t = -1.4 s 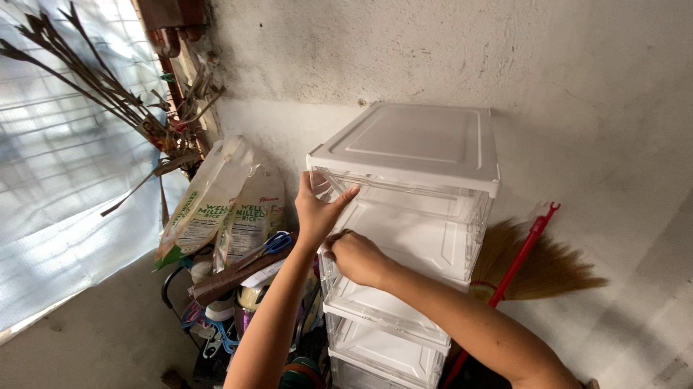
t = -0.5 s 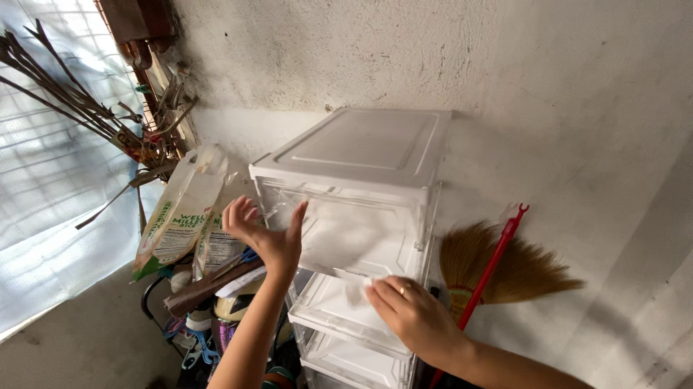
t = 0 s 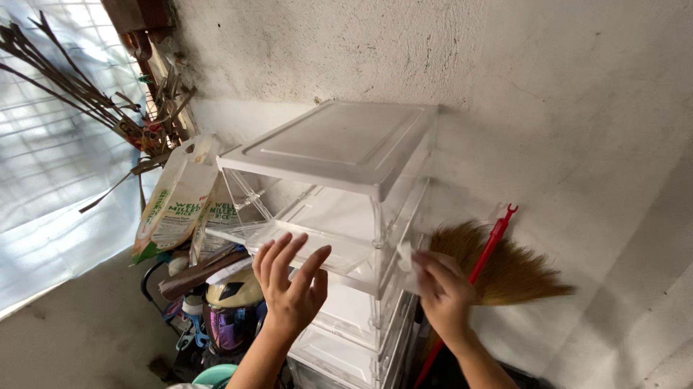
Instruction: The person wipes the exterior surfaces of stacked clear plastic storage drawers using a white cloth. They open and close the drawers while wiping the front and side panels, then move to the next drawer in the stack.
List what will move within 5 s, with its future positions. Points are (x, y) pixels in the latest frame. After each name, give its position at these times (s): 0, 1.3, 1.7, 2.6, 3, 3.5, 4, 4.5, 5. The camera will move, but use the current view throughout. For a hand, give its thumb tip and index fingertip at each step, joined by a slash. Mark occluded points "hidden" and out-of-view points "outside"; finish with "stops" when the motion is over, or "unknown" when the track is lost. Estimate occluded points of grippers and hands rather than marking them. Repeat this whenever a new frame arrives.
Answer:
white cloth: (406, 266) (386, 254) (390, 300) (282, 300) (297, 243) (277, 226) (275, 234) (277, 235) (275, 243)
clear plastic drawer door: (298, 251) (294, 298) (293, 303) (287, 302) (290, 308) (288, 308) stops
left hand: (314, 262)/(324, 250) (324, 326)/(341, 308) (329, 333)/(340, 317) (321, 343)/(334, 331) (318, 342)/(332, 329) (312, 349)/(329, 331) (283, 344)/(301, 331) (280, 346)/(298, 335) (278, 352)/(296, 341)
right hand: (418, 267)/(414, 255) (398, 275)/(394, 257) (391, 304)/(383, 288) (302, 303)/(286, 294) (303, 264)/(296, 245) (296, 225)/(296, 225) (273, 230)/(276, 222) (284, 234)/(291, 236) (274, 239)/(278, 233)

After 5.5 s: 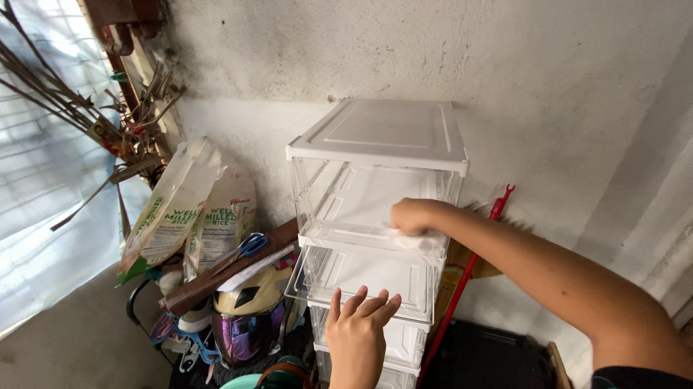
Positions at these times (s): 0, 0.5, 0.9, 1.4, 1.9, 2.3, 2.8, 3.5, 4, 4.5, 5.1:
white cloth: (409, 238) (418, 235) (324, 191) (312, 213) (313, 164) (310, 169) (313, 230) (317, 240) (321, 233) (326, 238) (328, 238)
left hand: (377, 311)/(396, 296) (380, 311)/(395, 298) (382, 310)/(396, 296) (383, 311)/(397, 297) (384, 311)/(397, 298) (383, 309)/(397, 297) (292, 204)/(305, 205) (292, 156)/(298, 141) (298, 170)/(303, 147) (303, 165)/(298, 137) (292, 148)/(299, 143)
right hand: (413, 229)/(414, 231) (411, 217)/(410, 218) (336, 189)/(332, 185) (313, 223)/(311, 191) (309, 167)/(310, 157) (308, 177)/(312, 165) (335, 236)/(321, 229) (342, 245)/(325, 237) (335, 231)/(337, 232) (354, 239)/(341, 232) (358, 243)/(344, 233)

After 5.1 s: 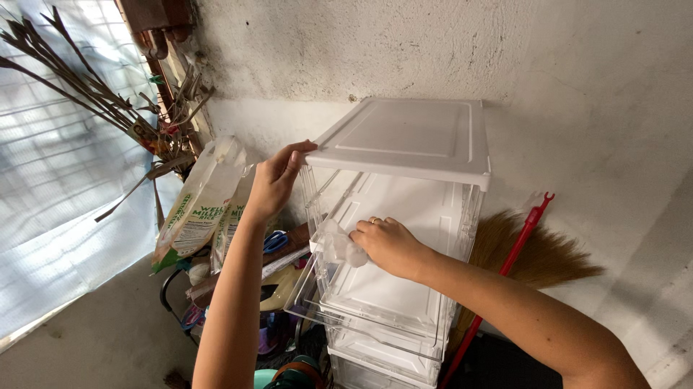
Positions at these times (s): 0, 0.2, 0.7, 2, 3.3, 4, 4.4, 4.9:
white cloth: (339, 244) (337, 246) (321, 207) (492, 218) (472, 185) (455, 222) (457, 188) (458, 234)
left hand: (301, 152)/(310, 146) (298, 153)/(309, 147) (293, 154)/(306, 147) (325, 203)/(319, 173) (465, 251)/(450, 218) (452, 250)/(444, 209) (454, 247)/(449, 223) (455, 255)/(449, 255)
right hand: (370, 252)/(356, 240) (366, 249)/(343, 233) (321, 213)/(316, 200) (513, 232)/(499, 213) (477, 178)/(470, 176) (462, 225)/(453, 223) (457, 201)/(456, 190) (468, 239)/(463, 224)

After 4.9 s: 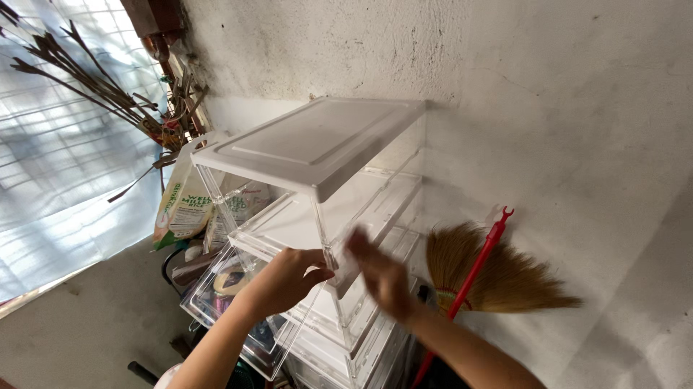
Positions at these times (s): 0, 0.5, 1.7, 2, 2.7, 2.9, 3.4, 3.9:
white cloth: (349, 251) (369, 243) (374, 214) (342, 259) (353, 259) (368, 220) (367, 213) (353, 216)
right hand: (364, 257)/(352, 241) (372, 258)/(366, 245) (374, 227)/(369, 212) (351, 265)/(339, 258) (354, 269)/(351, 260) (373, 234)/(364, 218) (376, 229)/(362, 212) (360, 213)/(348, 199)

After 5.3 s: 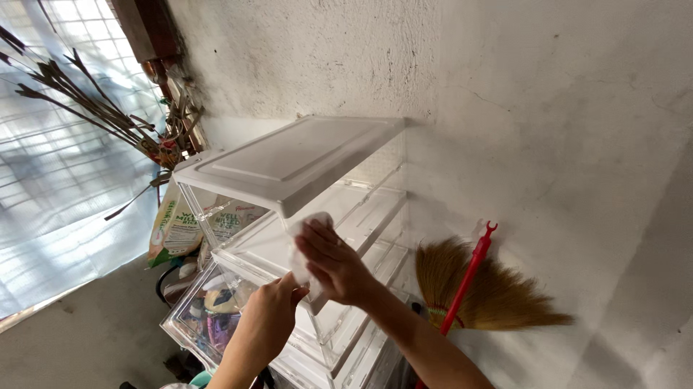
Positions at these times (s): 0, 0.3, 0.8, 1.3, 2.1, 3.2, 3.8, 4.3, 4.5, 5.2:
white cloth: (309, 246) (354, 187) (353, 214) (350, 248) (353, 219) (371, 214) (377, 206) (373, 219) (390, 182) (399, 168)
right hand: (308, 264)/(298, 237) (344, 209)/(344, 180) (356, 227)/(351, 198) (347, 262)/(340, 239) (354, 237)/(353, 210) (368, 232)/(367, 209) (373, 225)/(370, 204) (376, 231)/(369, 212) (384, 200)/(385, 177) (394, 190)/(395, 164)

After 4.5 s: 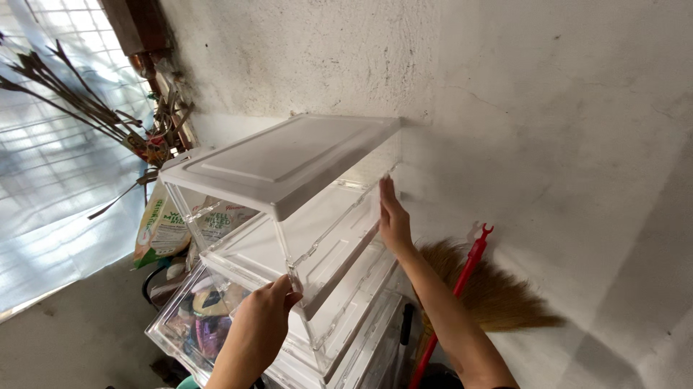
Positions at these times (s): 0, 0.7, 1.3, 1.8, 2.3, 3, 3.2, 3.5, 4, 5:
white cloth: (386, 185) (394, 171) (388, 173) (393, 160) (389, 169) (381, 150) (345, 180) (362, 169) (381, 134) (383, 156)
right hand: (379, 203)/(380, 180) (389, 193)/(390, 166) (384, 190)/(386, 167) (389, 175)/(389, 151) (389, 186)/(384, 161) (378, 173)/(376, 146) (352, 198)/(343, 176) (364, 181)/(357, 161) (378, 147)/(371, 128) (382, 168)/(381, 147)

